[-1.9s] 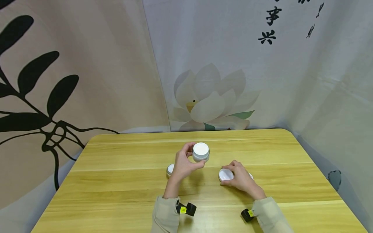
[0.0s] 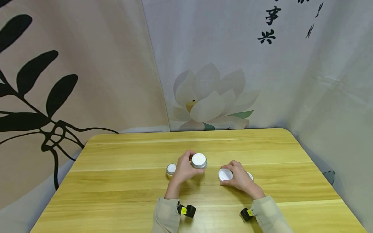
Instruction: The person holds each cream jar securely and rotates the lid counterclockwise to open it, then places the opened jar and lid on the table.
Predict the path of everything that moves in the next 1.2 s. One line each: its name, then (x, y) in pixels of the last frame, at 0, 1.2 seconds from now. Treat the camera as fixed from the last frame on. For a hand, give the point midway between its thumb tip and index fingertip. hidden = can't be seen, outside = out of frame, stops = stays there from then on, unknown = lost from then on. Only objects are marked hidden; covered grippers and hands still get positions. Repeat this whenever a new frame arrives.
large frosted cream jar: (199, 161) (201, 171)
left hand: (196, 163) (198, 172)

